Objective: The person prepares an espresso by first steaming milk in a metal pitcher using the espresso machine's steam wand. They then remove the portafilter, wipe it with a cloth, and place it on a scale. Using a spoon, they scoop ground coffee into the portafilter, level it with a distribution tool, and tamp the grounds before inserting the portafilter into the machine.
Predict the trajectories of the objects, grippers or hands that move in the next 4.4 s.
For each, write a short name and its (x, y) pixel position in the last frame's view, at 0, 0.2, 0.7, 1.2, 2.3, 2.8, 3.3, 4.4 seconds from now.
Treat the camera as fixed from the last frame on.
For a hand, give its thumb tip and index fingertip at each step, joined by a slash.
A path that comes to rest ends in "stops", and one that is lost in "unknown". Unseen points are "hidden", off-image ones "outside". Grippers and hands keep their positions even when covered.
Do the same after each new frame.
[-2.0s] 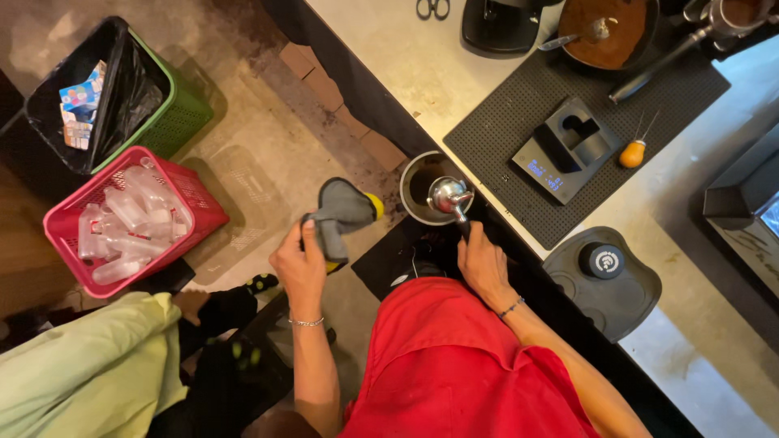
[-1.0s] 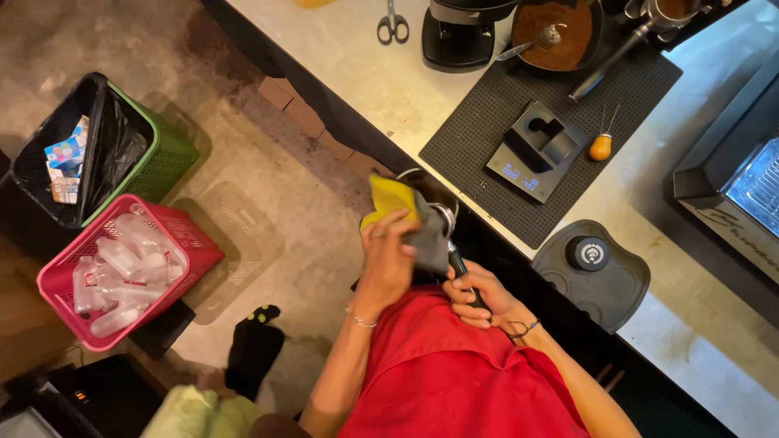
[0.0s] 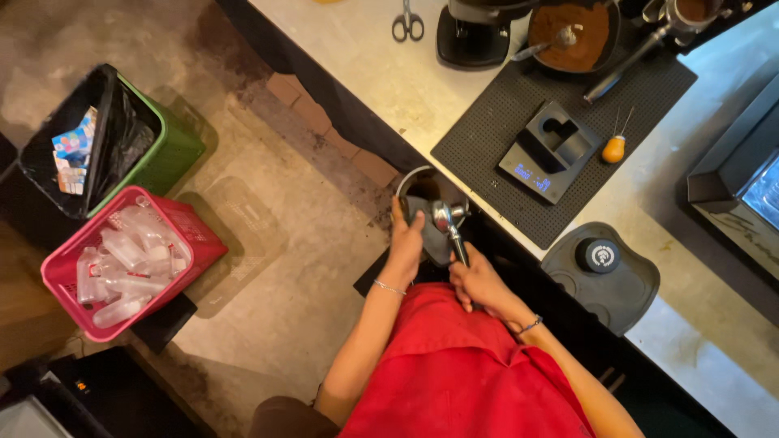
grey and yellow cloth: (426, 227) (418, 229) (447, 218) (414, 233) (423, 215) (425, 241) (421, 224) (418, 229)
empty portafilter with black handle: (453, 232) (460, 236) (458, 249) (453, 216) (460, 232) (496, 231) (563, 259) (680, 281)
left hand: (422, 211)/(393, 194) (400, 206)/(397, 208) (440, 216)/(458, 200) (401, 210)/(401, 196) (438, 217)/(445, 206) (410, 213)/(412, 197) (505, 212)/(500, 188) (558, 227)/(550, 255)
right hand: (452, 270)/(448, 260) (457, 264)/(454, 254) (451, 270)/(449, 260) (461, 249)/(464, 240) (462, 268)/(458, 261) (499, 274)/(488, 263) (537, 298)/(542, 290) (660, 305)/(689, 290)

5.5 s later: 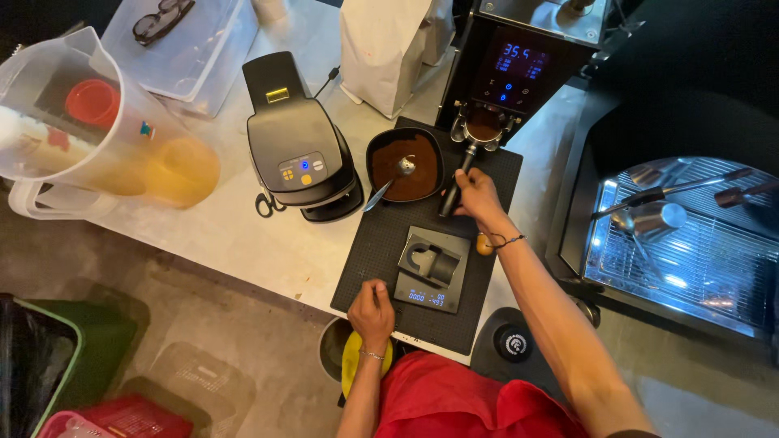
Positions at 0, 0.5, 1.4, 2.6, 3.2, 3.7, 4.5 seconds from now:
portafilter with coffee grounds: (472, 148) (475, 152) (476, 157) (454, 272) stops
metal spoon: (391, 183) (391, 183) (391, 183) (391, 183) (391, 183) (384, 184) (474, 187)
right hand: (454, 170)/(452, 184) (455, 175)/(452, 189) (466, 188)/(463, 193) (468, 278)/(473, 288) (433, 213)/(427, 201) (387, 190)/(387, 184) (494, 183)/(492, 180)

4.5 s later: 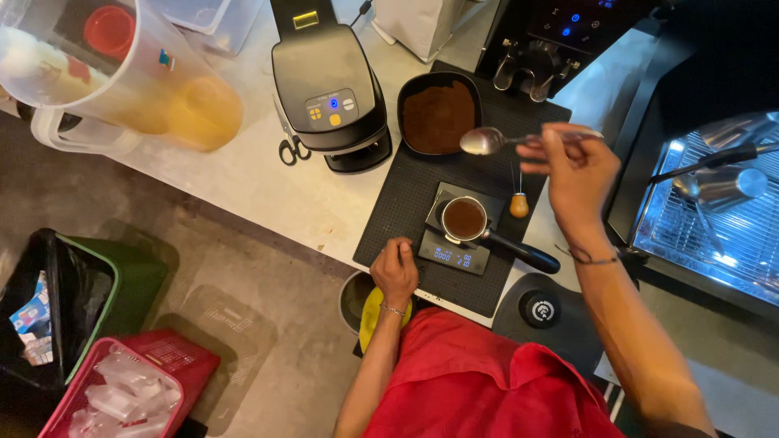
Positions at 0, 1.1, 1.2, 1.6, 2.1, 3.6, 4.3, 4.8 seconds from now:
metal spoon: (517, 140) (524, 202) (527, 200) (527, 128) (502, 121) (533, 199) (511, 220) (528, 174)
right hand: (544, 134)/(541, 130) (538, 192)/(538, 190) (542, 189)/(543, 186) (543, 122)/(546, 121) (520, 120)/(518, 111) (551, 182)/(551, 181) (518, 220)/(521, 214) (561, 164)/(558, 164)

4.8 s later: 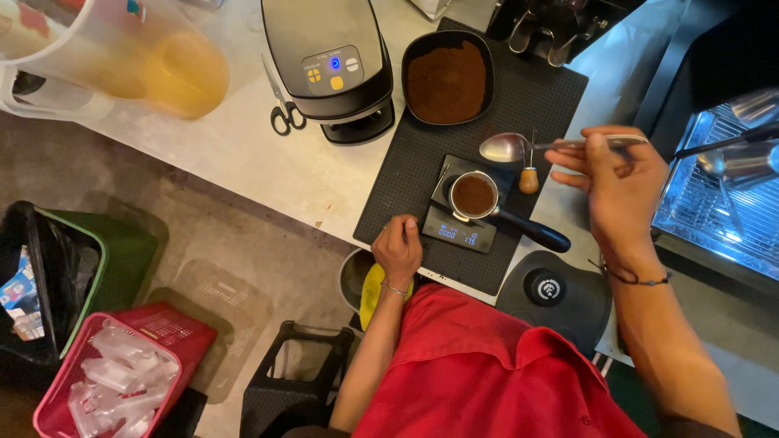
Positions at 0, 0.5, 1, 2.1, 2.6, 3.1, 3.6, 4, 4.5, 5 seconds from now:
metal spoon: (548, 146) (501, 80) (516, 93) (540, 170) (530, 178) (535, 90) (551, 132) (527, 175) (533, 168) (553, 123)
right hand: (589, 135)/(584, 135) (519, 71)/(512, 73) (547, 80)/(542, 81) (569, 158)/(563, 157) (557, 164)/(549, 162) (570, 85)/(555, 86) (593, 110)/(586, 113) (549, 158)/(543, 155) (563, 148)/(555, 150) (596, 98)/(587, 100)

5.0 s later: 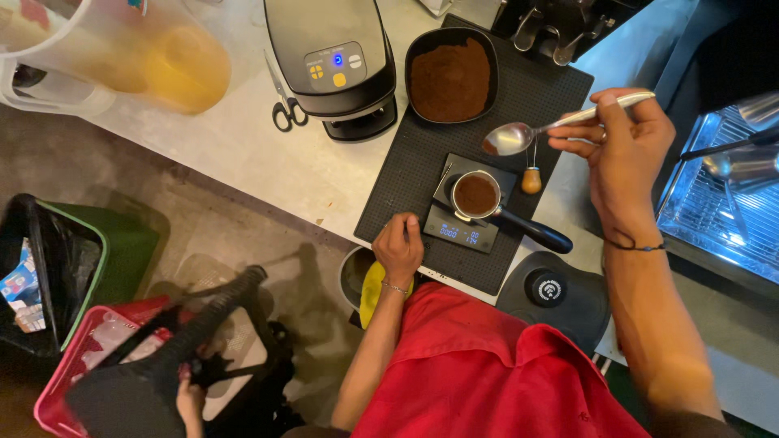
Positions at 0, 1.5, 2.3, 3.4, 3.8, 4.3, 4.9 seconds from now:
portafilter with coffee grounds: (499, 212) (499, 212) (499, 212) (499, 212) (499, 212) (505, 204) (535, 350)
metal spoon: (556, 124) (534, 170) (496, 88) (507, 93) (483, 99) stops
left hand: (410, 218)/(413, 222) (410, 218)/(414, 223) (409, 219)/(413, 224) (411, 219)/(415, 224) (413, 217)/(418, 224) (410, 214)/(419, 223) (463, 328)/(471, 341)
right hand: (601, 100)/(592, 101) (568, 154)/(555, 157) (514, 98)/(504, 88) (545, 93)/(542, 87) (529, 129)/(543, 126) (510, 231)/(528, 236) (536, 364)/(529, 363)

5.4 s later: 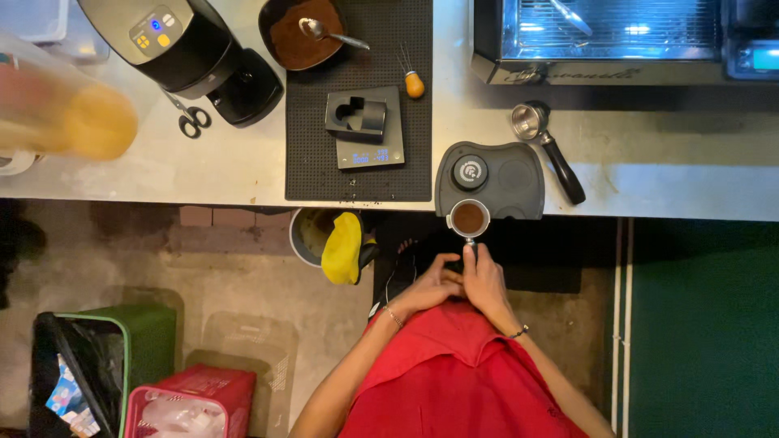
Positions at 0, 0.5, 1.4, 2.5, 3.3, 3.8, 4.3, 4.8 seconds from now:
needle distribution tool with wooden handle: (414, 82) (414, 82) (414, 82) hidden (458, 232) (467, 235) (474, 234) hidden
left hand: (460, 290)/(460, 263) (488, 277)/(487, 287) (479, 278)/(475, 287) (483, 272)/(478, 285) stops
right hand: (470, 248)/(470, 255) (452, 243)/(484, 195) (413, 100)/(427, 86) (472, 225)/(463, 217) (463, 235)/(467, 228) (468, 234)/(468, 232) (472, 238)/(471, 232) (477, 231)/(472, 221)

